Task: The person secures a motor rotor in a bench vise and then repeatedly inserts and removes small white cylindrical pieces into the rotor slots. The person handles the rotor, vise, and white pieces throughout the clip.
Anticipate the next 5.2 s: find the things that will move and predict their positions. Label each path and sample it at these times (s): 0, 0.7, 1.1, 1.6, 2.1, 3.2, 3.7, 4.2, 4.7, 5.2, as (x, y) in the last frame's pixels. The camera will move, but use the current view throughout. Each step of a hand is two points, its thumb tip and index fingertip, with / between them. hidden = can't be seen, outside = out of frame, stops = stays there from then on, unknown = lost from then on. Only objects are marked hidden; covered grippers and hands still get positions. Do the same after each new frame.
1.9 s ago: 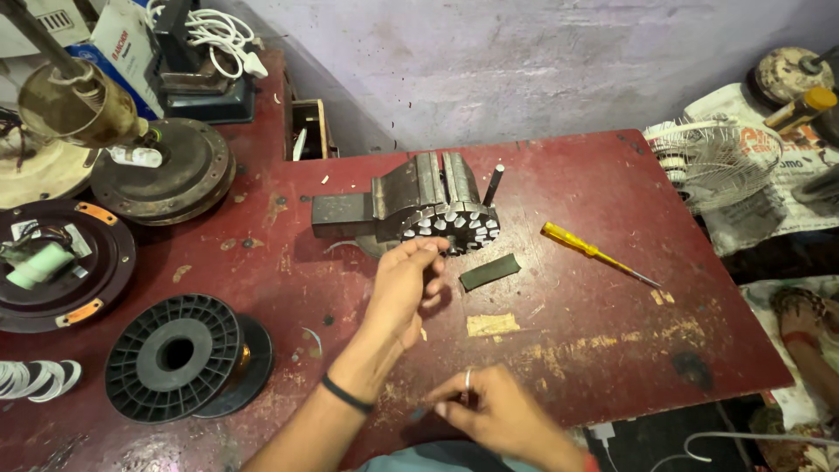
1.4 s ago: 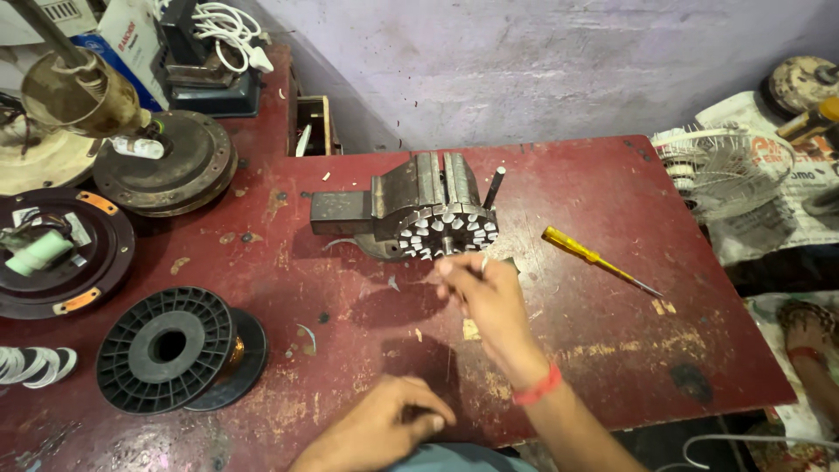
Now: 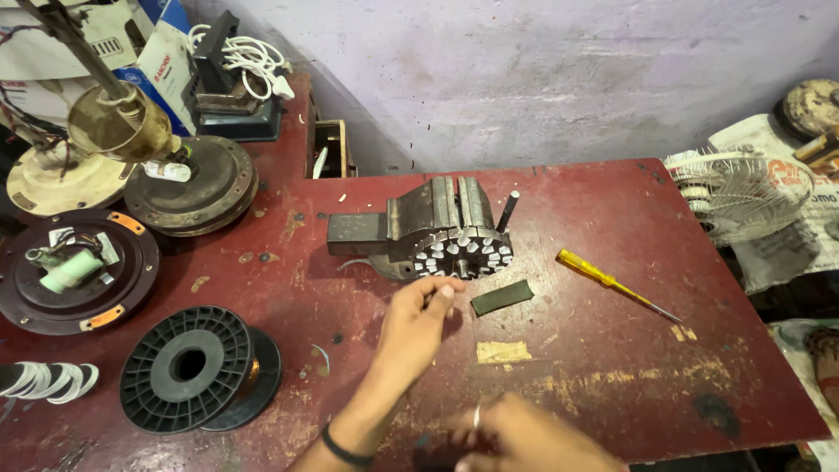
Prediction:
thin copper winding wire: (461, 354) (474, 315) (455, 241) (452, 248) (452, 257) (485, 299) (465, 333) (469, 274) (462, 257) (464, 276)
left hand: (451, 288)/(465, 285) (474, 339)/(474, 348) (446, 236)/(455, 245) (446, 241)/(452, 257) (449, 256)/(456, 273) (454, 331)/(457, 342) (453, 333)/(447, 319) (457, 273)/(454, 276) (460, 257)/(464, 269) (458, 285)/(464, 285)
right hand: (460, 457)/(460, 439) (467, 290)/(462, 270) (468, 267)/(472, 242) (466, 251)/(471, 213) (461, 256)/(467, 211) (524, 280)/(521, 266) (530, 452)/(525, 419) (519, 248)/(540, 193) (465, 248)/(487, 189) (465, 253)/(478, 198)

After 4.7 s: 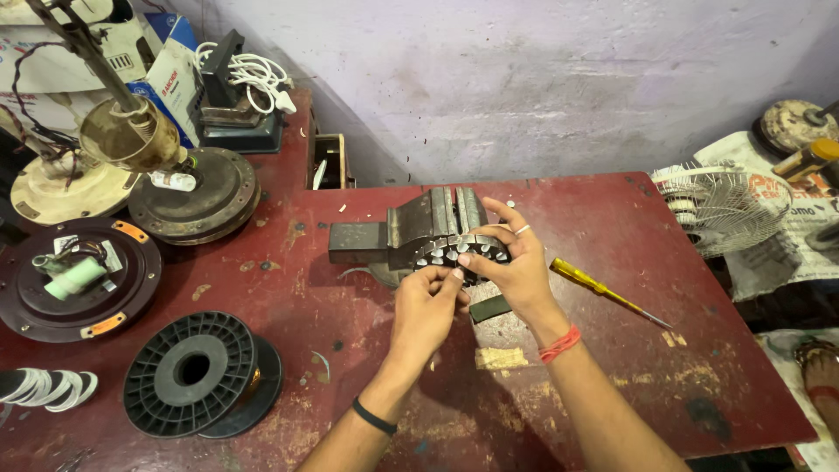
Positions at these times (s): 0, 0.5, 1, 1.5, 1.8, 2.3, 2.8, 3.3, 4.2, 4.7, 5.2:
thin copper winding wire: (460, 270) (462, 289) (457, 341) (447, 344) (464, 355) (462, 362) (455, 350) (479, 335) (459, 257) stops
left hand: (458, 270)/(462, 281) (456, 297)/(463, 298) (455, 403)/(461, 403) (429, 327)/(433, 316) (460, 292)/(476, 293) (467, 463)/(472, 463) (451, 281)/(464, 283) (492, 393)/(498, 391) (451, 249)/(463, 266) (445, 251)/(460, 270) (449, 258)/(464, 273)
right hand: (463, 261)/(484, 204) (463, 266)/(476, 213) (466, 285)/(455, 278) (468, 366)/(453, 369) (460, 444)/(452, 440) (460, 285)/(450, 287) (449, 445)/(445, 438) (474, 303)/(468, 279) (473, 270)/(481, 250) (465, 263)/(471, 232) (462, 262)/(469, 225)

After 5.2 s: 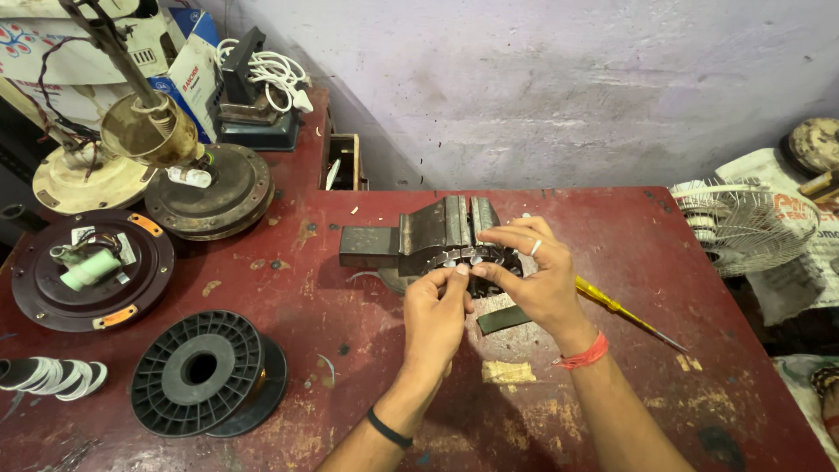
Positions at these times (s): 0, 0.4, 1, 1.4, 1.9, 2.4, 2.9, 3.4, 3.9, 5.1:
thin copper winding wire: (467, 267) (465, 268) (471, 296) (472, 321) (477, 332) (474, 316) (476, 345) (476, 360) (463, 355) (468, 368)
left hand: (462, 267)/(476, 283) (461, 268)/(474, 287) (467, 297)/(479, 309) (466, 329)/(476, 340) (470, 349)/(478, 346) (468, 324)/(473, 322) (460, 363)/(470, 349) (461, 431)/(478, 423) (451, 296)/(463, 293) (465, 314)/(475, 306)
right hand: (475, 272)/(484, 235) (473, 274)/(472, 235) (473, 291)/(462, 246) (477, 292)/(478, 236) (480, 276)/(490, 234) (480, 276)/(492, 224) (495, 276)/(510, 233) (477, 299)/(467, 293) (467, 438)/(461, 435) (467, 441)/(463, 438)

